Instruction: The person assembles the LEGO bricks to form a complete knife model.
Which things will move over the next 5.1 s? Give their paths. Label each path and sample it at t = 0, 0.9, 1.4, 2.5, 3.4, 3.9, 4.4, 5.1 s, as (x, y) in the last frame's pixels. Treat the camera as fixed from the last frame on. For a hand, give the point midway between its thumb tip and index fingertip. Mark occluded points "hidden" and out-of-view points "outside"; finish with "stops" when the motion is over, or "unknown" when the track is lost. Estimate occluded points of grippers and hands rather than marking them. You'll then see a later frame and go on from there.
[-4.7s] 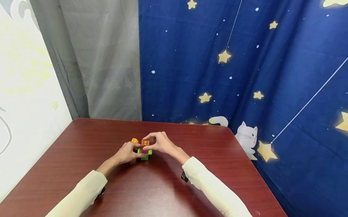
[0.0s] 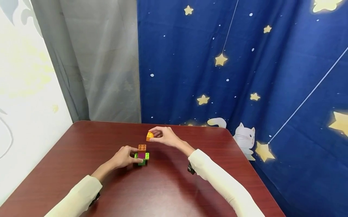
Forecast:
yellow curved LEGO brick: (150, 136) (147, 138) stops
right hand: (146, 136) (143, 138) (141, 140) (140, 142) (140, 143) (138, 142) (142, 140) (139, 141)

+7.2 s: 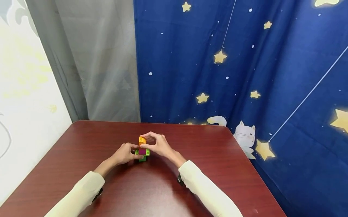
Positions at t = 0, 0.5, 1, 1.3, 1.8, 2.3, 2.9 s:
yellow curved LEGO brick: (142, 140) (141, 141) (142, 141) (143, 141) (152, 134) (159, 136) (158, 140)
green, magenta and orange LEGO stack: (142, 152) (143, 153) (143, 153) (143, 153) (151, 151) (158, 151) (157, 154)
left hand: (140, 154) (138, 152) (136, 151) (136, 151) (145, 147) (152, 147) (151, 149)
right hand: (138, 141) (137, 143) (141, 145) (143, 146) (152, 142) (158, 144) (157, 149)

